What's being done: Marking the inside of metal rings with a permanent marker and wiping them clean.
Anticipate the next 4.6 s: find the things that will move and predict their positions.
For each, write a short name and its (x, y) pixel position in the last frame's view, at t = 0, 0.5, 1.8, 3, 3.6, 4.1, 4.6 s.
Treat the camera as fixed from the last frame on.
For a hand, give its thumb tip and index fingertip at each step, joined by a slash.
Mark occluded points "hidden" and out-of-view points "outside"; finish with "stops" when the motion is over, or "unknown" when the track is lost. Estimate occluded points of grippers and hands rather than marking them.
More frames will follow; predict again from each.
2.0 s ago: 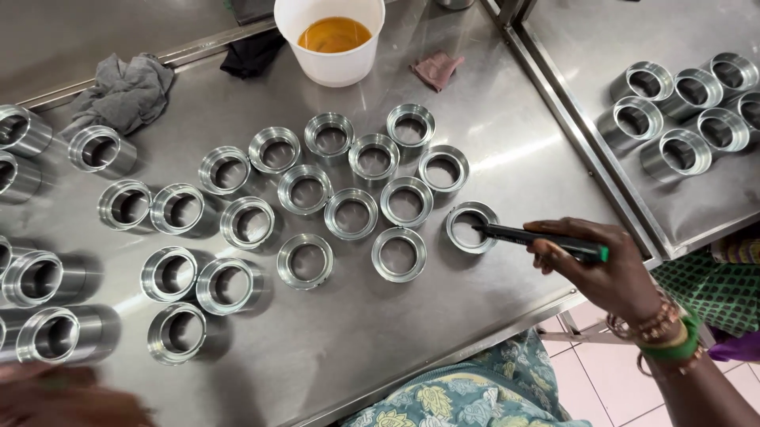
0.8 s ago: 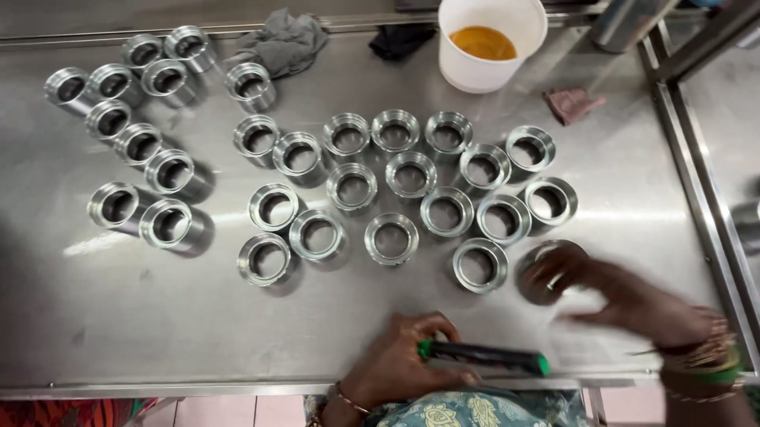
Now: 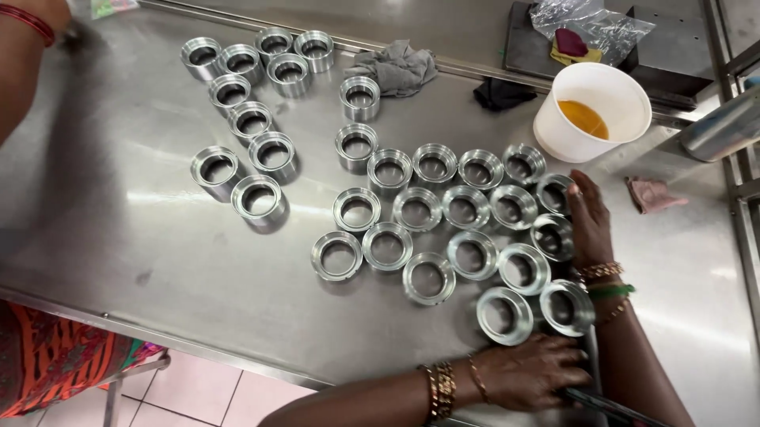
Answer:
black permanent marker: (617, 410) (558, 337) (239, 192) (311, 203) (309, 186) (309, 174) (402, 141)
metal ring: hidden hidden (601, 210) (601, 210) (601, 210) (537, 207) (471, 220)
metal ring: hidden hidden (621, 262) (621, 262) (621, 262) (548, 251) (482, 267)
metal ring: hidden hidden (645, 201) (645, 201) (639, 196) (578, 200) (518, 218)
metal ring: hidden hidden hidden (684, 282) (657, 255) (577, 258) (531, 283)
metal ring: (566, 308) (513, 254) hidden hidden hidden hidden hidden
metal ring: (505, 317) (445, 281) hidden hidden hidden hidden hidden
metal ring: (429, 279) (403, 309) hidden hidden hidden hidden hidden
metal ring: (473, 255) (416, 238) hidden hidden hidden hidden hidden
metal ring: (524, 269) (466, 237) hidden hidden hidden hidden hidden
metal ring: (553, 237) (496, 205) hidden hidden hidden hidden hidden
metal ring: (556, 195) (489, 163) hidden hidden hidden hidden hidden
metal ring: (513, 208) (453, 180) hidden hidden hidden hidden hidden
metal ring: (524, 164) (476, 108) (368, 79) (325, 104) (329, 99) stops
metal ring: (465, 208) (409, 193) hidden hidden hidden hidden hidden
metal ring: (480, 170) (456, 136) hidden hidden hidden hidden hidden
metal ring: (435, 164) (418, 152) hidden hidden hidden hidden hidden
metal ring: (417, 210) (367, 212) hidden hidden hidden hidden hidden
metal ring: (389, 170) (375, 164) hidden hidden hidden hidden hidden
metal ring: (357, 210) (319, 214) hidden hidden hidden hidden hidden
metal ring: (387, 247) (371, 261) hidden hidden hidden hidden hidden
metal ring: (336, 256) (319, 265) hidden hidden hidden hidden hidden
left hand: (572, 412)/(588, 385) (522, 354)/(526, 318) (308, 221)/(301, 201) (312, 219)/(306, 206) unknown
right hand: (574, 189)/(573, 171) (508, 134)/(505, 117) (195, 118)/(196, 86) (304, 113)/(325, 91) (639, 201)/(663, 182) (556, 203)/(566, 186) (654, 259)/(672, 230)

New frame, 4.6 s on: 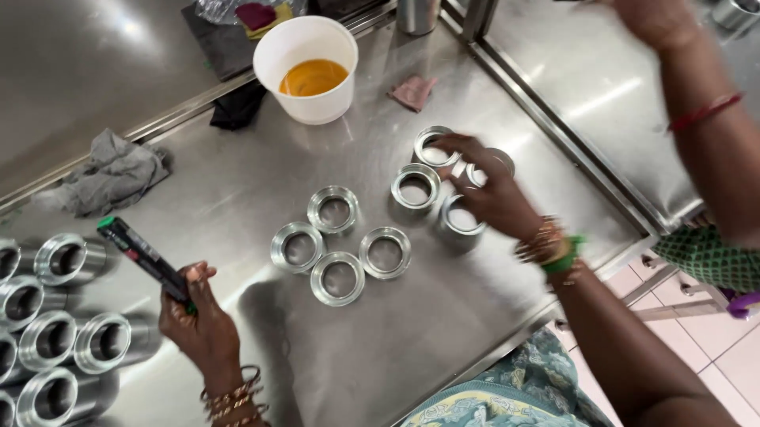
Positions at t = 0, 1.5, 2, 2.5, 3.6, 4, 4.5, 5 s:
black permanent marker: (147, 260) (189, 315) (220, 290) (248, 349) (433, 184) (438, 166) (508, 187) (543, 170)
green marker cap: (190, 306) (236, 316) (238, 314) (238, 314) (229, 311) (229, 311) (223, 308) (200, 323)
left hand: (196, 270)/(204, 268) (253, 292)/(255, 292) (256, 290)/(256, 294) (258, 289)/(256, 294) (248, 283)/(247, 289) (249, 282)/(249, 289) (244, 279)/(244, 288) (214, 283)/(220, 294)
right hand: (443, 180)/(438, 144) (331, 202)/(339, 213) (344, 196)/(355, 209) (378, 254)/(387, 259) (462, 143)/(467, 156) (457, 136)/(460, 151) (512, 165)/(518, 183) (532, 155)/(532, 168)

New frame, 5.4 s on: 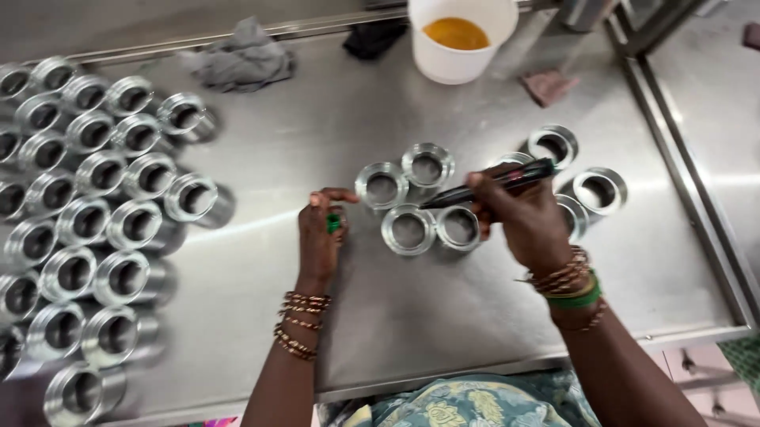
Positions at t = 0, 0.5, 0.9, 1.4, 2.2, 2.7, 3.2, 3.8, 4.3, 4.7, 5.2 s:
black permanent marker: (487, 185) (377, 210) (362, 218) (526, 88) (558, 35) stops
green marker cap: (334, 222) (343, 245) (339, 246) (493, 124) (525, 19) stops
small pink cloth: (546, 87) (546, 87) (546, 87) (549, 85) (553, 83) (461, 24) outside (404, 171) (324, 258) (435, 190) (472, 206)
metal ring: (381, 185) (381, 185) (381, 185) (381, 185) (381, 185) (381, 185) (381, 185) (339, 199) (343, 254) (248, 273) (178, 274)
left hand: (312, 194)/(350, 201) (319, 231)/(365, 230) (310, 231)/(367, 221) (299, 207)/(311, 167) (317, 196)/(340, 181) (320, 194)/(329, 184) (365, 212)/(333, 161) (349, 234)/(327, 172) (319, 247)/(296, 250) (268, 287)/(233, 247) (422, 264)/(397, 200)
right hand: (477, 178)/(473, 186) (361, 211)/(372, 219) (343, 231)/(352, 231) (521, 63)/(518, 107) (560, 73)/(561, 60) (453, 7)/(454, 6) outside (424, 154)/(403, 151) (342, 217)/(320, 222) (433, 195)/(424, 191) (490, 187)/(481, 175)

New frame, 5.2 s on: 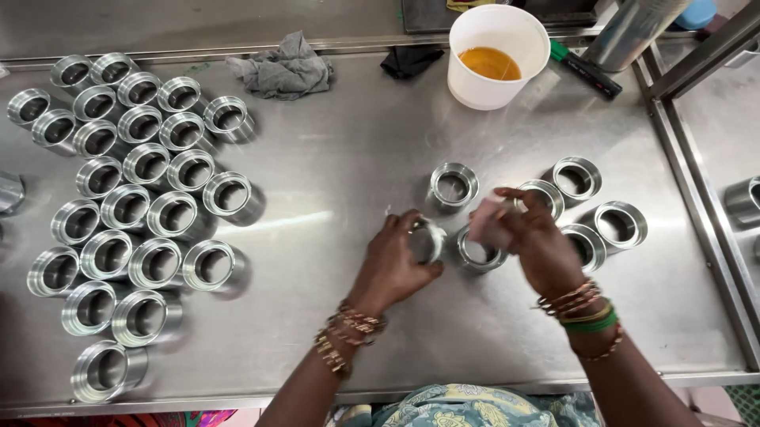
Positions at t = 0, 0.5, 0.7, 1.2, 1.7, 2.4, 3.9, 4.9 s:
small pink cloth: (489, 221) (407, 268) (419, 253) (524, 202) (407, 252) (602, 218) (489, 199) (435, 258)
metal ring: (424, 241) (398, 270) (376, 264) (256, 227) stops
metal ring: (454, 186) (454, 186) (454, 186) (443, 187) (414, 250) (267, 145) stops
metal ring: (540, 200) (540, 200) (540, 200) (540, 200) (540, 200) (540, 200) (503, 203) (439, 249)
left hand: (438, 272)/(418, 210) (403, 263)/(374, 239) (392, 287)/(374, 239) (453, 215)/(443, 156) (407, 251)/(388, 236) (359, 186)/(336, 130) (418, 216)/(396, 161) (422, 234)/(405, 228)
right hand: (508, 203)/(500, 192) (405, 237)/(383, 236) (444, 242)/(416, 234) (539, 195)/(531, 172) (429, 216)/(408, 216) (628, 198)/(616, 184) (503, 177)/(483, 171) (452, 216)/(427, 219)

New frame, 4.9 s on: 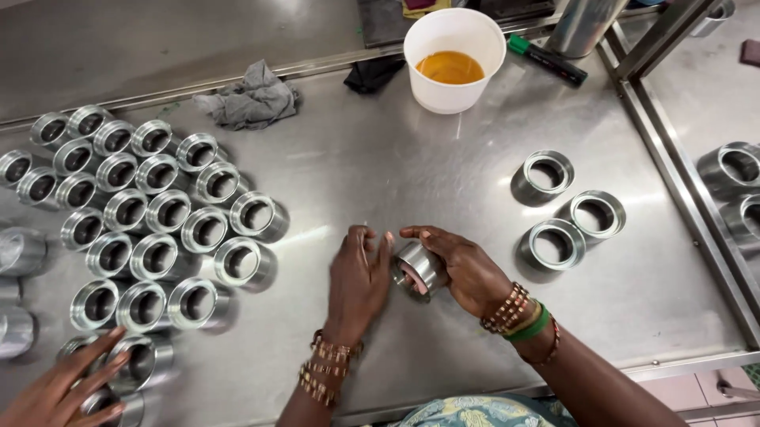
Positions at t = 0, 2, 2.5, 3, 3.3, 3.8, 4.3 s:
small pink cloth: (414, 279) (519, 242) (448, 246) (409, 297) (506, 226) (450, 266) (425, 294)
metal ring: (596, 215) (596, 215) (596, 215) (596, 215) (596, 215) (448, 261) (412, 289)
right hand: (426, 235)/(403, 239) (532, 208)/(513, 207) (461, 235)/(445, 225) (427, 252)/(409, 259) (528, 210)/(514, 191) (463, 242)/(447, 231) (428, 256)/(407, 259)

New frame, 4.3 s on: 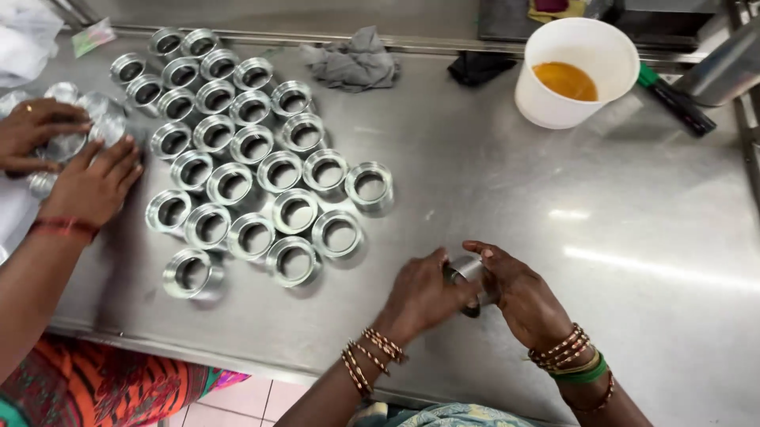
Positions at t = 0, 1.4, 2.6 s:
small pink cloth: (477, 292) (555, 147) (555, 147)
grey rag: (353, 63) (353, 63) (346, 153)
metal ring: (292, 261) (298, 262) (206, 232)
metal ring: (337, 235) (342, 228) (231, 191)
metal ring: (325, 171) (295, 132) hidden
metal ring: (468, 282) (357, 269) (215, 179)
left hand: (481, 294)/(457, 265) (400, 296)/(394, 238) (296, 205)/(278, 160)
right hand: (496, 254)/(470, 252) (343, 151)/(354, 117) (323, 169)/(328, 137)

